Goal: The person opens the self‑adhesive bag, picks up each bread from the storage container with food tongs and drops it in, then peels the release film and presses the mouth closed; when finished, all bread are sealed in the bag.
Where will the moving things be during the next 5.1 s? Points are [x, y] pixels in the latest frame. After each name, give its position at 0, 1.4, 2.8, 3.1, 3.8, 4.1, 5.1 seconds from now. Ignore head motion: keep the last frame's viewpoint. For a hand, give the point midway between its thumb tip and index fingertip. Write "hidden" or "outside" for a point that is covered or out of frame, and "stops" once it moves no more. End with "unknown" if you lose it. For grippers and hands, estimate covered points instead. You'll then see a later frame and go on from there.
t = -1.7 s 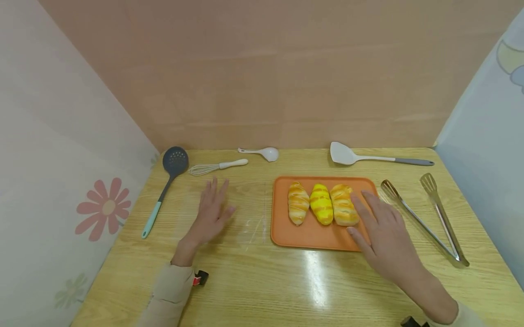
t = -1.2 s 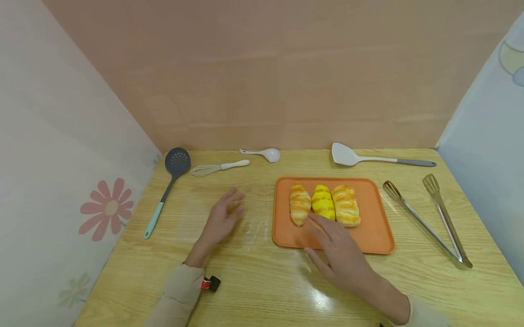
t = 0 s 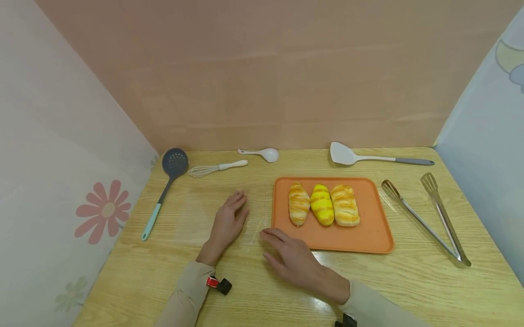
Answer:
right hand: [265, 246] [263, 245] [285, 233] [309, 228] [368, 218] [403, 215] [441, 223]

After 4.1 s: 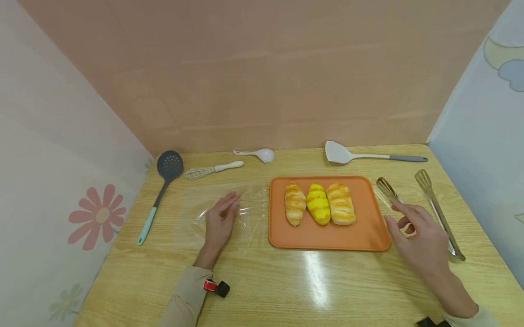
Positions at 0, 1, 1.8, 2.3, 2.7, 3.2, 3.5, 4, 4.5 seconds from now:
metal food tongs: [427, 217] [426, 217] [428, 217] [427, 212] [420, 212] [396, 222] [386, 230] [384, 230] [386, 226]
right hand: [398, 212] [435, 219] [438, 217] [436, 212] [427, 216] [408, 228] [395, 234] [390, 236] [393, 232]

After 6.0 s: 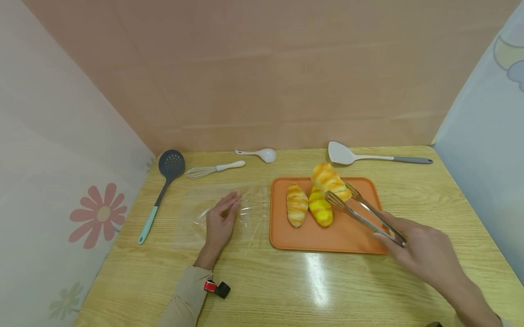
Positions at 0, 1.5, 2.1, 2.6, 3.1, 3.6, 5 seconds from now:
metal food tongs: [376, 222] [313, 240] [294, 231] [290, 235] [288, 234] [280, 234] [274, 232]
rectangular orange-striped bread: [331, 183] [267, 215] [256, 218] [251, 221] [249, 222] [242, 222] [234, 222]
right hand: [383, 229] [316, 246] [305, 240] [297, 241] [299, 242] [289, 240] [284, 239]

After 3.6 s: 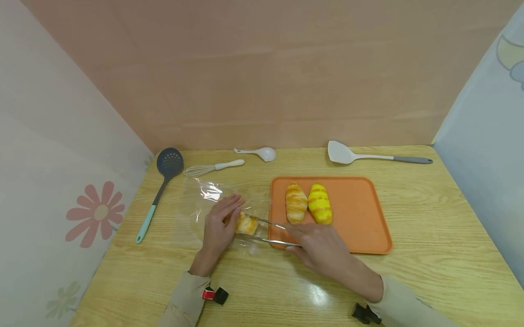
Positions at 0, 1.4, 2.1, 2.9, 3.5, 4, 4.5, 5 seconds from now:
clear plastic bag: [221, 214] [217, 220] [215, 222] [217, 226] [217, 220] [219, 222] stops
metal food tongs: [279, 233] [273, 232] [269, 235] [273, 234] [265, 232] [268, 231] [262, 230] [256, 233]
rectangular orange-striped bread: [241, 222] [233, 221] [225, 225] [230, 220] [220, 212] [221, 212] [214, 214] [210, 218]
right hand: [288, 240] [282, 239] [279, 240] [283, 240] [274, 238] [278, 239] [273, 237] [268, 244]

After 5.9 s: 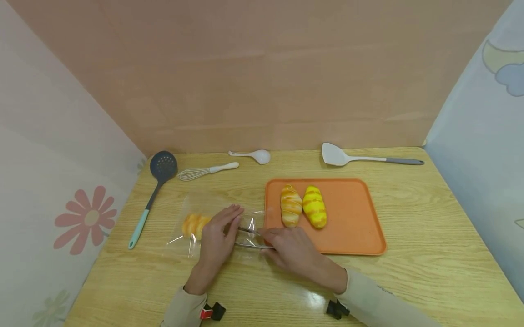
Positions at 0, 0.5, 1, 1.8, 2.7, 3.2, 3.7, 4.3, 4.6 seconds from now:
metal food tongs: [251, 239] [252, 241] [260, 241] [298, 232] [345, 226] [349, 237] [355, 231] [354, 226] [346, 228]
bright yellow bread: [314, 207] [314, 207] [314, 207] [314, 207] [314, 207] [314, 207] [318, 199] [312, 193] [299, 198]
left hand: [244, 215] [244, 216] [239, 212] [232, 207] stops
right hand: [262, 246] [263, 248] [269, 248] [303, 238] [353, 236] [358, 247] [365, 240] [365, 236] [357, 237]

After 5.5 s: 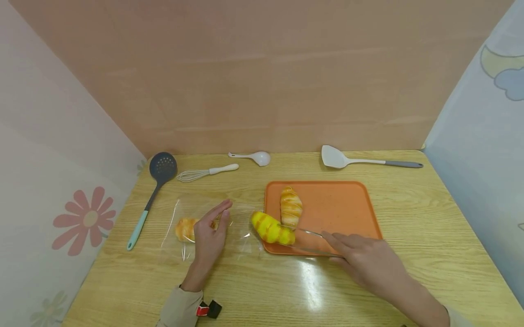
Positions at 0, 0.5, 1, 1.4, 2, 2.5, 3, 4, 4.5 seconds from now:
metal food tongs: [322, 244] [304, 238] [287, 235] [285, 240] [284, 241] [278, 239] [279, 239] [278, 242] [277, 246]
bright yellow bread: [273, 229] [257, 228] [243, 228] [242, 230] [238, 225] [231, 225] stops
right hand: [330, 250] [310, 246] [295, 242] [292, 244] [289, 247] [282, 247] [283, 244] [281, 250] [283, 252]

